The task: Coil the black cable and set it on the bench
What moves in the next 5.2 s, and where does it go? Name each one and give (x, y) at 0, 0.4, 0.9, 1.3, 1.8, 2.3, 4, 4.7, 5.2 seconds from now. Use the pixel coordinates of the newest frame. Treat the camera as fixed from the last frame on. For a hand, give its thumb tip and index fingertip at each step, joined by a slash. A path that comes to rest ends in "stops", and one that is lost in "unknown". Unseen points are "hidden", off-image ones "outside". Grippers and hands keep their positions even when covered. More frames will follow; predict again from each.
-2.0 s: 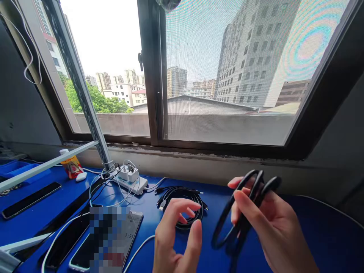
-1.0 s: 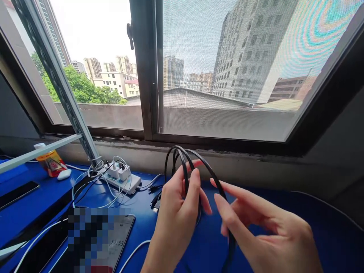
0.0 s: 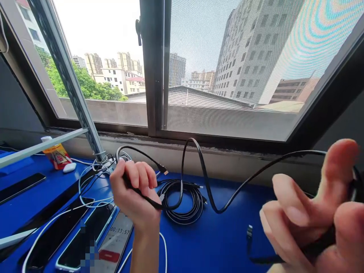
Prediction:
black HDMI cable: (219, 193) (190, 199) (200, 186) (216, 193) (218, 188) (229, 193) (224, 183) (216, 158) (202, 167)
left hand: (125, 159)/(137, 192) (163, 146)/(171, 191) (169, 144)/(162, 190) (162, 163)/(155, 197) (195, 159)/(194, 190) (211, 182)/(197, 143) (217, 174)/(218, 185) (187, 145)/(190, 146) (186, 148)/(184, 149)
right hand: (349, 191)/(321, 143) (201, 179)/(222, 146) (208, 175)/(224, 144) (243, 167)/(250, 139) (221, 178)/(231, 148) (229, 185)/(228, 170) (235, 180)/(236, 174) (238, 153)/(234, 146) (216, 153)/(218, 138)

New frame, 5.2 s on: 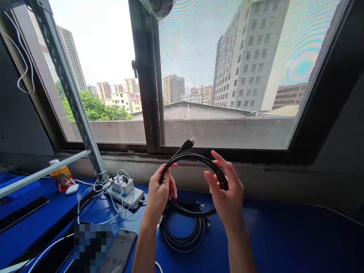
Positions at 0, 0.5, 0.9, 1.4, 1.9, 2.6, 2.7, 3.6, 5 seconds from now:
black HDMI cable: (193, 184) (197, 194) (196, 195) (196, 195) (201, 197) (191, 196) (185, 195) (173, 200) (187, 201)
left hand: (176, 165)/(177, 166) (186, 171)/(185, 166) (177, 169)/(184, 164) (191, 180)/(192, 180) (192, 171)/(190, 189) (181, 169)/(179, 185) (178, 169)/(175, 185) (171, 178)/(164, 191) (171, 197)/(165, 206)
right hand: (204, 169)/(206, 154) (203, 170)/(198, 162) (206, 168)/(201, 165) (208, 172)/(203, 162) unknown

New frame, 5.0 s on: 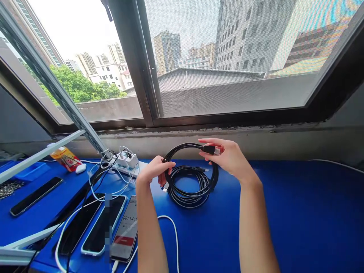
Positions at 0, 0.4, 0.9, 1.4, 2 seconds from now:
black HDMI cable: (191, 168) (189, 182) stops
left hand: (175, 166)/(169, 175) (172, 179)/(173, 184) (172, 175)/(168, 176) (163, 159)/(164, 160) (177, 174)/(178, 165)
right hand: (196, 153)/(194, 144) (195, 167)/(195, 166) (194, 167)/(195, 166) (193, 167)/(195, 164) (197, 169)/(198, 167)

